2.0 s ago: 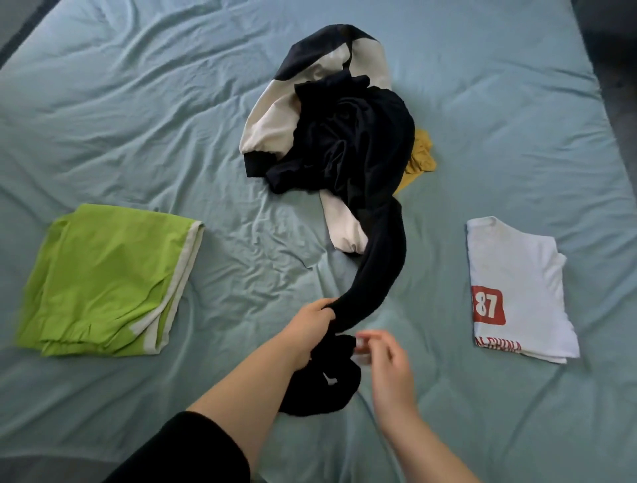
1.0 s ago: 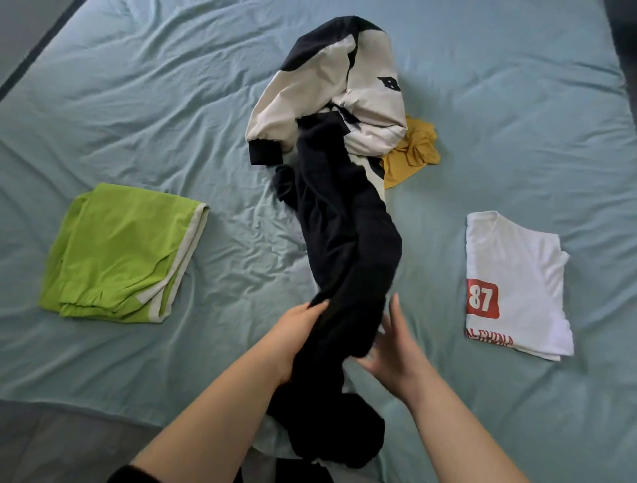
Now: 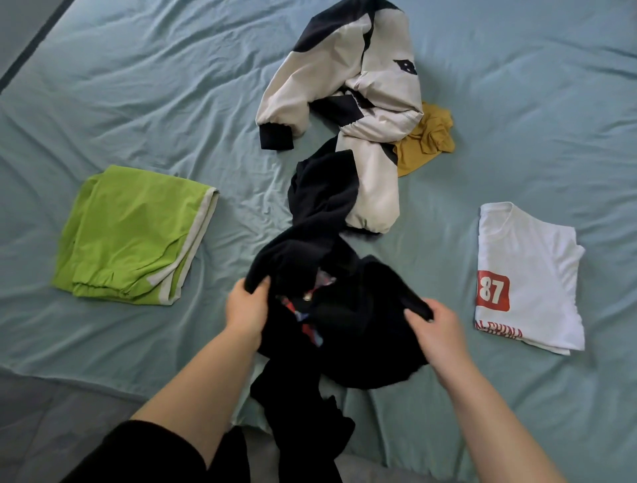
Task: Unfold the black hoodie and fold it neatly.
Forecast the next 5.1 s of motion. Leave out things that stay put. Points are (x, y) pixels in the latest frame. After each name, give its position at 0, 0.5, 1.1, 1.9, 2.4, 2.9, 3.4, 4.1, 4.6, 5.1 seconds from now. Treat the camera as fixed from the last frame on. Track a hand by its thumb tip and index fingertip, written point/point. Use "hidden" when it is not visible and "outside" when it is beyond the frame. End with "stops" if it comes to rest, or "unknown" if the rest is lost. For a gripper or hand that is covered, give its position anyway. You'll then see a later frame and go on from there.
black sweatshirt with colorful print: (328, 314) (344, 326) (335, 314) (394, 206) (429, 320) (361, 324) (331, 287) (350, 236) stops
left hand: (267, 276)/(268, 280) (350, 292)/(372, 243) (345, 216)/(337, 233) outside unknown
right hand: (405, 312)/(404, 299) (398, 321)/(391, 311) (423, 305)/(411, 303) outside outside (504, 192)/(494, 212) (429, 207)/(427, 207) (452, 99)/(451, 94) (383, 316)/(382, 321) (351, 301)/(351, 302)

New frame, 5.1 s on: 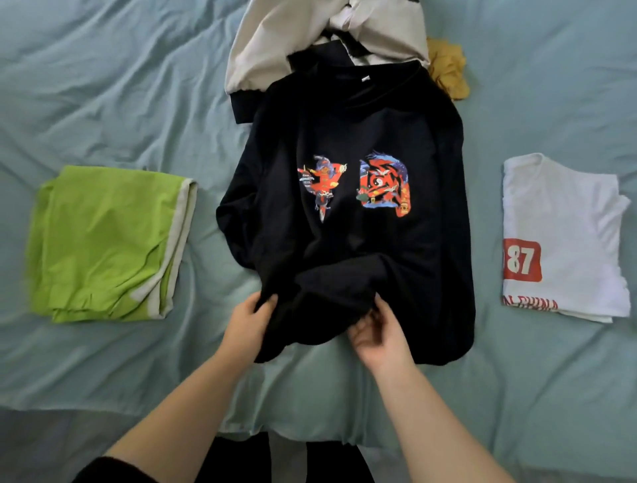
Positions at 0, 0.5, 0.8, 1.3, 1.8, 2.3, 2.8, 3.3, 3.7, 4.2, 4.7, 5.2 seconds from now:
black sweatshirt with colorful print: (350, 219) (352, 222) (351, 237) (341, 257) (336, 265) (339, 267) (363, 285) (349, 278) (355, 282) (356, 292) (374, 293) (429, 295)
left hand: (275, 296)/(281, 298) (256, 332)/(257, 324) (248, 348)/(257, 348) (225, 365)/(227, 362) (227, 392)/(206, 359) (394, 402)/(380, 374) (469, 449)/(484, 406) (439, 446)/(450, 413) (449, 461)/(469, 424) (557, 415)/(515, 382) outside outside
right hand: (363, 295)/(363, 296) (361, 313)/(345, 319) (356, 312)/(327, 321) (374, 429)/(379, 416) (387, 429)/(394, 423) (444, 380)/(440, 378) (506, 446)/(505, 461) (474, 409)/(463, 415) (495, 364)/(494, 363) (629, 361)/(618, 354) outside outside

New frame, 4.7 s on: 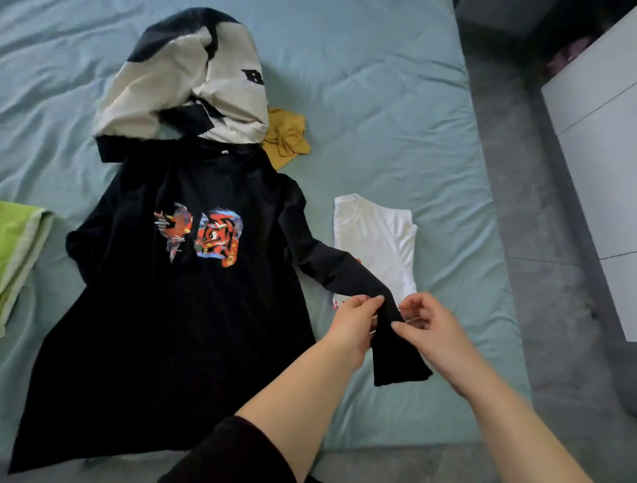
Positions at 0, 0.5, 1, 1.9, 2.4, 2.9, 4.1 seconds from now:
black sweatshirt with colorful print: (189, 294) (233, 286) (303, 278) (335, 273) (328, 274) (335, 271) (222, 273)
left hand: (383, 300)/(383, 305) (451, 255)/(452, 246) (522, 221)/(517, 220) (525, 221)/(518, 233) (510, 251)/(506, 248) (555, 228)/(548, 199) (173, 218)/(174, 213)
right hand: (391, 325)/(396, 310) (473, 269)/(476, 279) (553, 205)/(548, 214) (563, 199)/(559, 208) (558, 199)/(564, 202) (568, 185)/(560, 189) (294, 249)/(292, 249)

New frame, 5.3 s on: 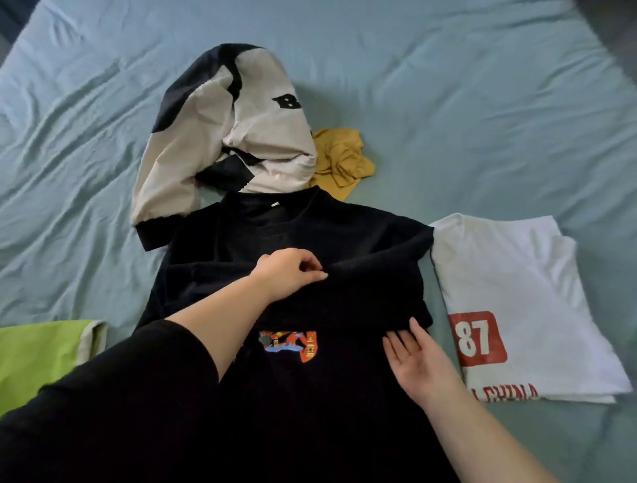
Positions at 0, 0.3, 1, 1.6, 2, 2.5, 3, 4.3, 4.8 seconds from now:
black sweatshirt with colorful print: (294, 364) (298, 362) (328, 357) (336, 366) (305, 370) (289, 388) (262, 382) (214, 408) (62, 452)
left hand: (325, 271)/(320, 270) (286, 231)/(278, 260) (427, 231)/(403, 238) (384, 255)/(383, 226) (274, 303)/(258, 267) (253, 349)/(232, 298) (123, 357)/(115, 348) (8, 322)/(17, 332) outside
right hand: (406, 317)/(397, 318) (418, 325)/(411, 326) (427, 317)/(407, 317) (478, 327)/(457, 355) (370, 305)/(374, 270) (278, 329)/(286, 290) (158, 401)/(202, 341) (177, 391)/(202, 343) outside

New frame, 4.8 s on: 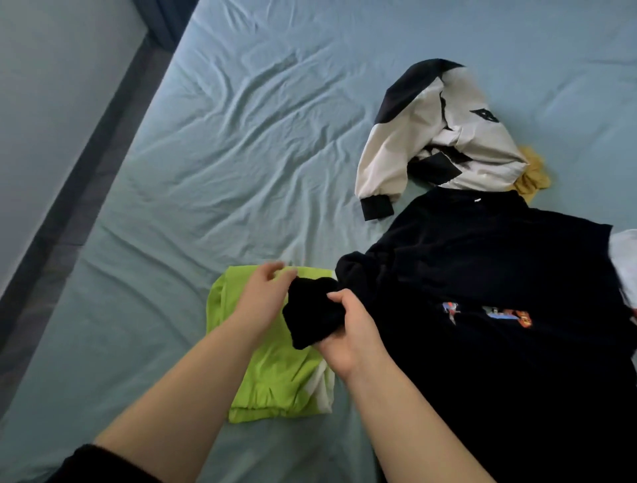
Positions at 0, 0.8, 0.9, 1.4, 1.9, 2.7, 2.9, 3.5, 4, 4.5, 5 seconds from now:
black sweatshirt with colorful print: (498, 344) (436, 343) (425, 343) (380, 337) (338, 249) (385, 322) (445, 340) (490, 338) (499, 339) (508, 339) (488, 336)
left hand: (297, 264)/(287, 262) (137, 241)/(120, 231) (127, 240)/(119, 232) (101, 236)/(101, 237) (82, 246)/(84, 242) (152, 278)/(159, 255) (292, 309)/(238, 264) (432, 296)/(426, 258) (466, 295)/(475, 259) (507, 302)/(481, 261) (392, 286)/(388, 292)
right hand: (319, 298)/(307, 291) (204, 304)/(201, 295) (202, 302)/(198, 298) (188, 288)/(186, 311) (127, 236)/(132, 240) (165, 267)/(166, 253) (251, 251)/(245, 255) (508, 277)/(505, 274) (589, 282)/(587, 278) (570, 276)/(587, 250) (390, 240)/(393, 231)

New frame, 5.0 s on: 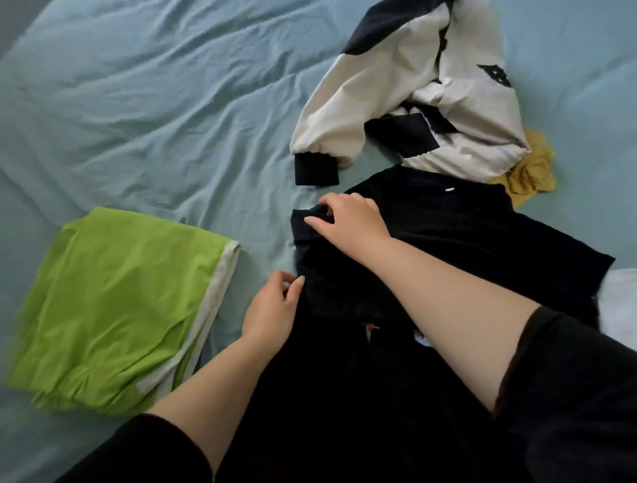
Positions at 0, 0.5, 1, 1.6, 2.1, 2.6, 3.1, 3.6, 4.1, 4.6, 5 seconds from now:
black sweatshirt with colorful print: (398, 368) (375, 367) (381, 369) (381, 369) (375, 365) (387, 371) (397, 372) (406, 374) (411, 383) (410, 400) (430, 452)
left hand: (300, 276)/(297, 283) (276, 280)/(264, 304) (283, 299)/(263, 325) (293, 305)/(274, 327) (280, 312)/(262, 339) (301, 259)/(295, 268) (349, 301)/(341, 253) (424, 441)/(415, 377) outside outside outside
right hand: (307, 217)/(321, 206) (304, 180)/(320, 199) (302, 219)/(303, 221) (332, 207)/(313, 201) (334, 166)/(334, 170) (356, 193)/(358, 191) (463, 301)/(493, 282) (440, 443)/(454, 396) outside outside outside

